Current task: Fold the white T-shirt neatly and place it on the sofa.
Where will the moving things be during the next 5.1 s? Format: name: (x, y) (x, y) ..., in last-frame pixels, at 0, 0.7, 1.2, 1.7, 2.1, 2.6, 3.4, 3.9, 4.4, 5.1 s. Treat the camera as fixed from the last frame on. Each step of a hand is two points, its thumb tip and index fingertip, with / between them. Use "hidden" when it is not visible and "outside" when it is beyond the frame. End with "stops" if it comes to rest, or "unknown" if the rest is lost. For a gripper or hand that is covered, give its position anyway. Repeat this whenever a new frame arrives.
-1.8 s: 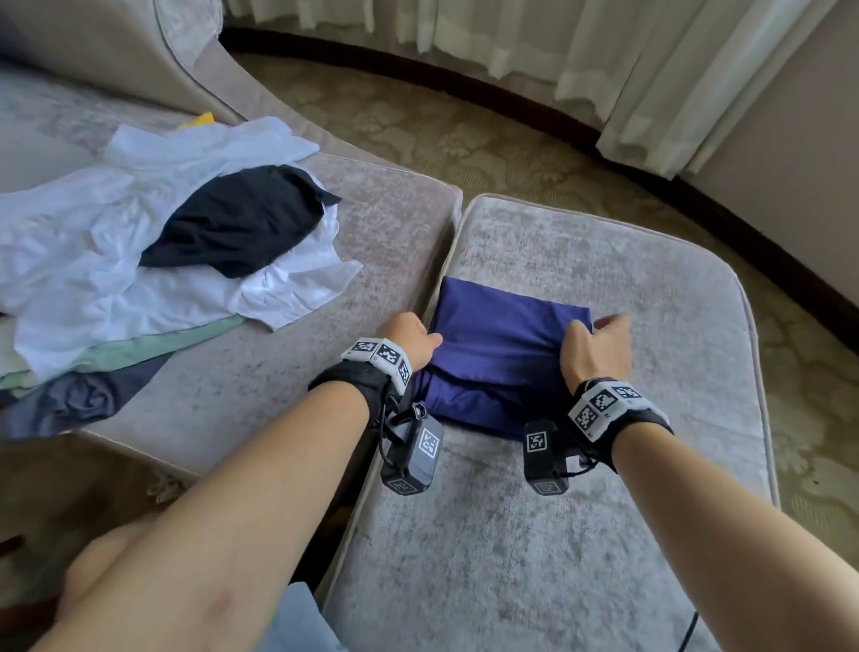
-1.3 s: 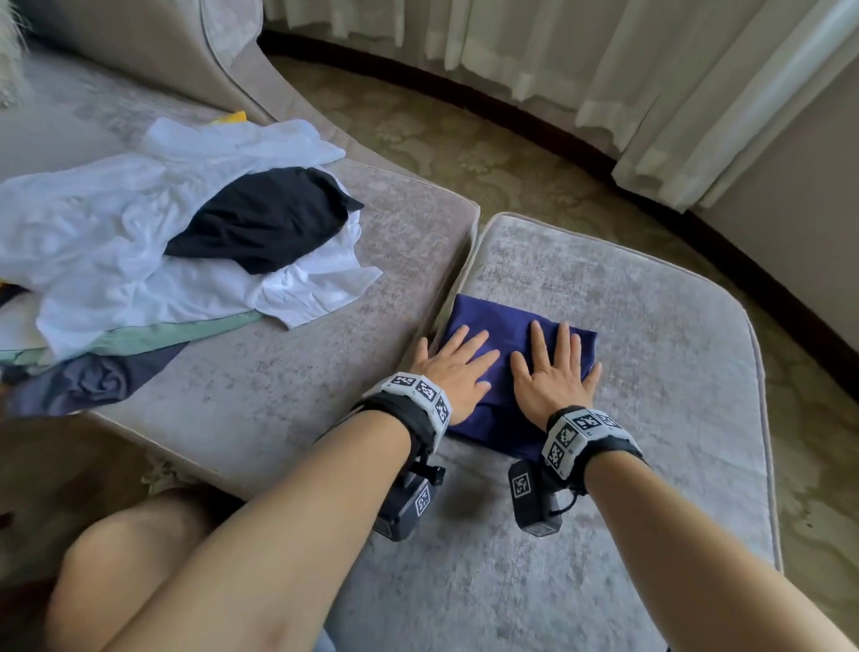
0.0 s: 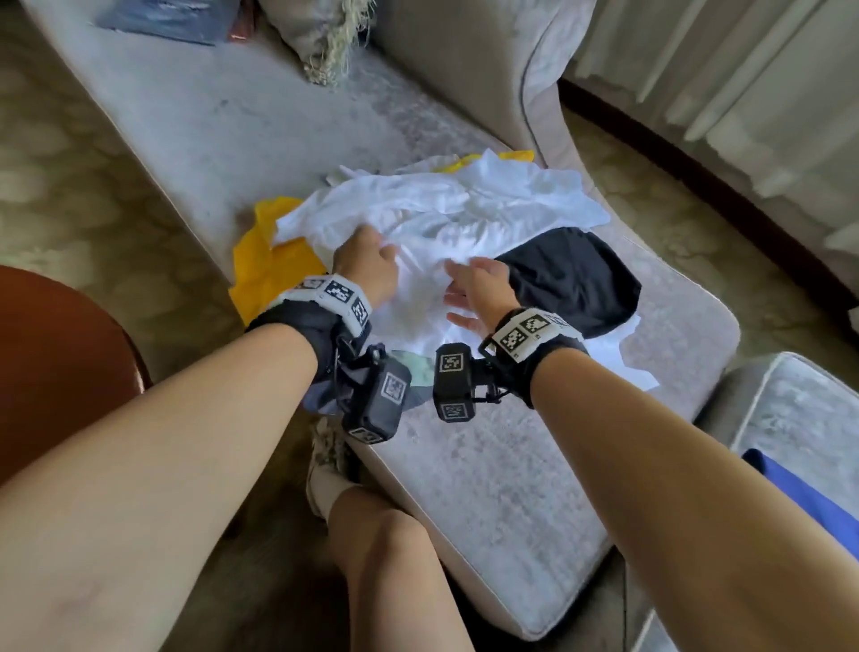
white T-shirt with I'M OK print: (429, 235) outside hidden hidden hidden hidden hidden hidden hidden hidden
left hand: (385, 240)/(381, 248) outside unknown
right hand: (443, 262)/(465, 269) (128, 199)/(138, 234) unknown

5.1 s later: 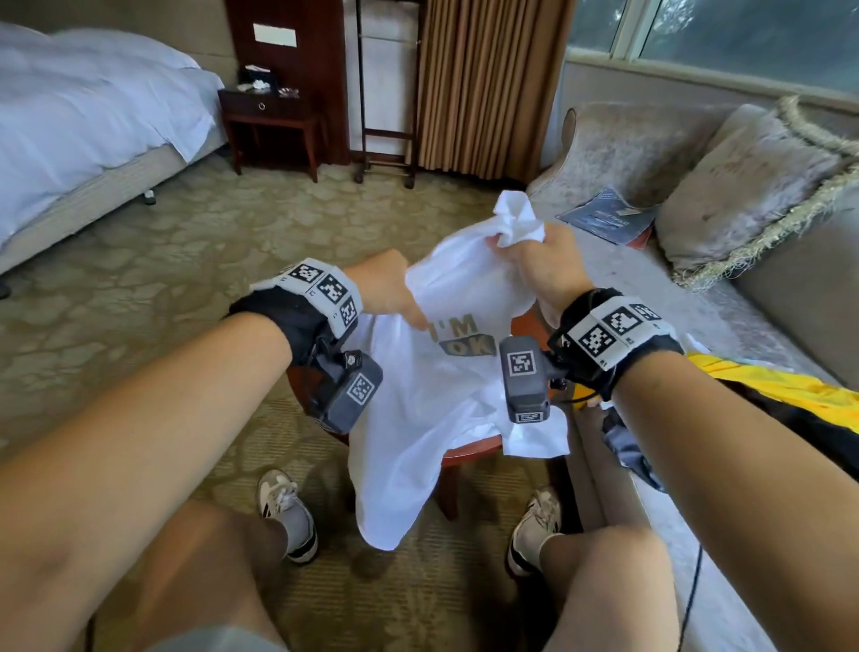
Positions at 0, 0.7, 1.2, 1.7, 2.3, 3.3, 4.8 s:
white T-shirt with I'M OK print: (436, 370) (443, 334) (423, 419) (420, 357) (424, 385) (424, 386) (424, 371)
left hand: (430, 333)/(401, 313) (372, 252)/(351, 274) (315, 221)/(277, 222) (332, 270)/(326, 260) (337, 274)/(336, 258) (370, 275)/(369, 273) (266, 279)/(266, 277)
right hand: (494, 239)/(492, 238) (579, 220)/(589, 214) (661, 201)/(655, 193) (539, 269)/(546, 266) (505, 269)/(542, 273) (439, 294)/(451, 278) (334, 322)/(345, 297)

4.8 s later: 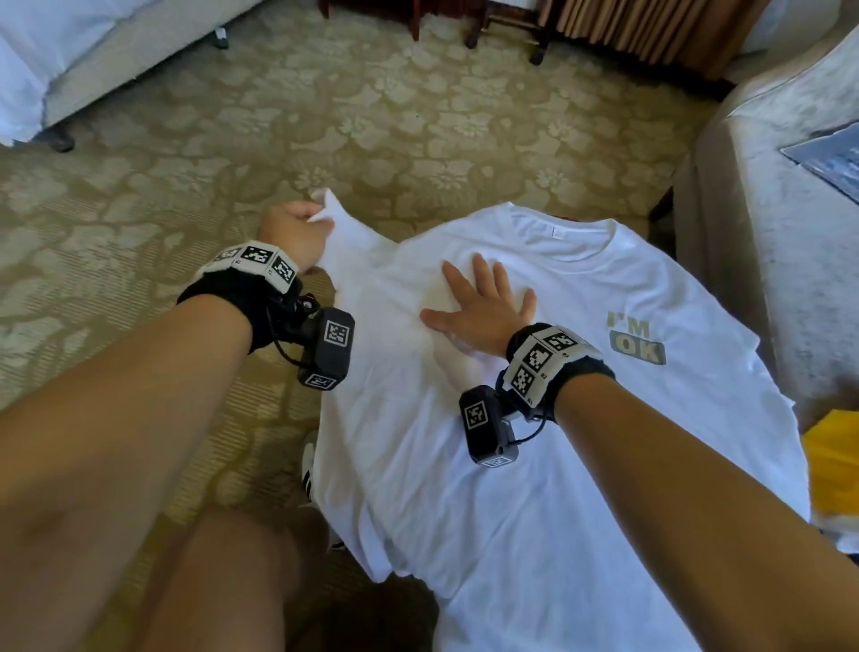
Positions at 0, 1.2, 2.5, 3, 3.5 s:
white T-shirt with I'M OK print: (550, 423) (547, 415) (548, 407) (539, 410) (568, 438)
left hand: (328, 218)/(330, 212) (444, 201)/(451, 206) (444, 212)/(458, 222) (450, 208)/(445, 192) (383, 322)/(377, 324)
right hand: (423, 311)/(445, 264) (521, 270)/(516, 262) (545, 239)/(545, 251) (547, 268)/(571, 269) (471, 352)/(470, 334)

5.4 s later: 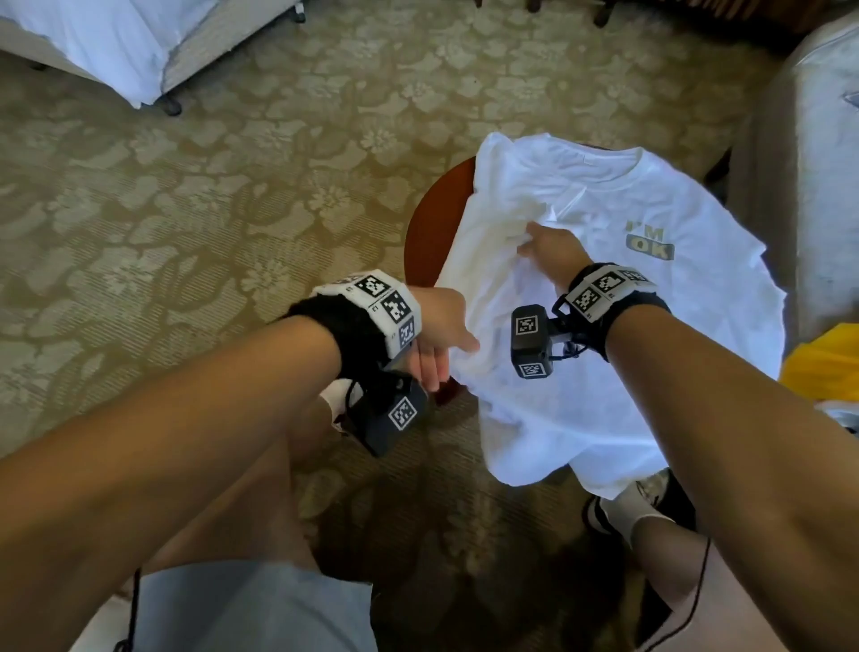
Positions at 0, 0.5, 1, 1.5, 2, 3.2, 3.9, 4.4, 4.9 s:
white T-shirt with I'M OK print: (591, 323) (575, 316) (561, 307) (582, 320) (581, 333) (573, 327) (566, 319) (570, 318) (573, 323)
left hand: (477, 349)/(443, 361) (473, 188)/(460, 197) (476, 148)/(472, 155) (633, 178)/(624, 187) (701, 241)/(700, 249) (682, 239)/(663, 218) (687, 217)/(677, 211) (607, 225)/(608, 229) (588, 217)/(594, 220)
right hand: (527, 246)/(527, 244) (550, 192)/(554, 211) (570, 180)/(583, 190) (772, 275)/(788, 292) (793, 290)/(788, 303) (747, 245)/(753, 253) (751, 184)/(757, 181) (694, 215)/(689, 202) (684, 245)/(693, 221)

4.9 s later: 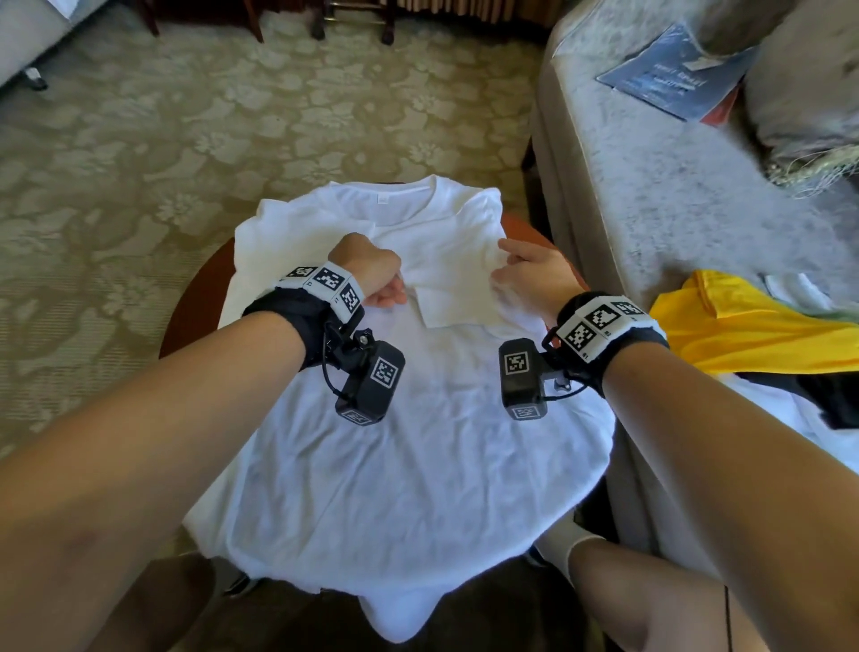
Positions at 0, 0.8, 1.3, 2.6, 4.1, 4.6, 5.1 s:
white T-shirt with I'M OK print: (416, 397) (389, 401) (407, 432) (407, 426) (394, 426) (382, 407) (384, 409)
left hand: (388, 274)/(394, 277) (517, 406)/(513, 332) (518, 401)/(513, 328) (496, 344)/(480, 345) (482, 307)/(459, 298) (481, 305)/(463, 304) (450, 290)/(429, 262)
right hand: (496, 275)/(498, 244) (603, 460)/(592, 457) (598, 529)/(586, 493) (563, 510)/(568, 488) (565, 631)/(576, 646) outside (535, 542)/(536, 522)

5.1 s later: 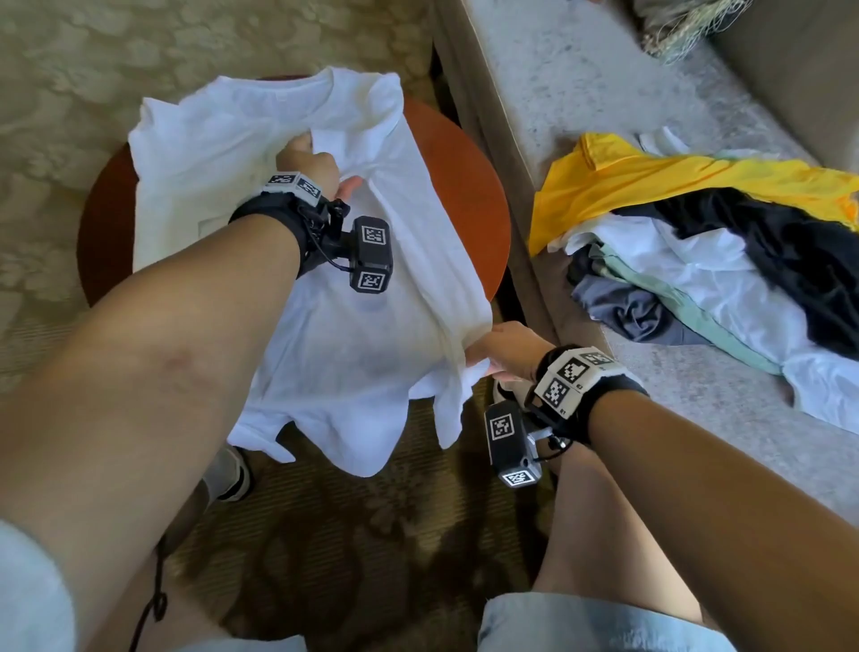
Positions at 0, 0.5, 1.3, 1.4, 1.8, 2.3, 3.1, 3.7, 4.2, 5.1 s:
white T-shirt with I'M OK print: (315, 282) (318, 280) (325, 277) (325, 279) (324, 270) (330, 271) (328, 273) (321, 251) (329, 225) (340, 264)
left hand: (354, 163)/(332, 144) (292, 151)/(300, 159) (341, 121)/(336, 117) (346, 128)/(325, 104) (335, 120)/(321, 135) (313, 116)/(299, 105) (184, 103)/(145, 100) (202, 96)/(180, 82) (205, 96)/(195, 102) (162, 130)/(154, 98)
right hand: (461, 362)/(464, 354) (467, 207)/(475, 193) (386, 98)/(385, 72) (388, 112)/(385, 76) (373, 126)/(383, 66) (373, 125)/(383, 76) (372, 96)/(378, 95) (358, 74)/(363, 74) (362, 45)/(367, 38) (435, 100)/(424, 81)

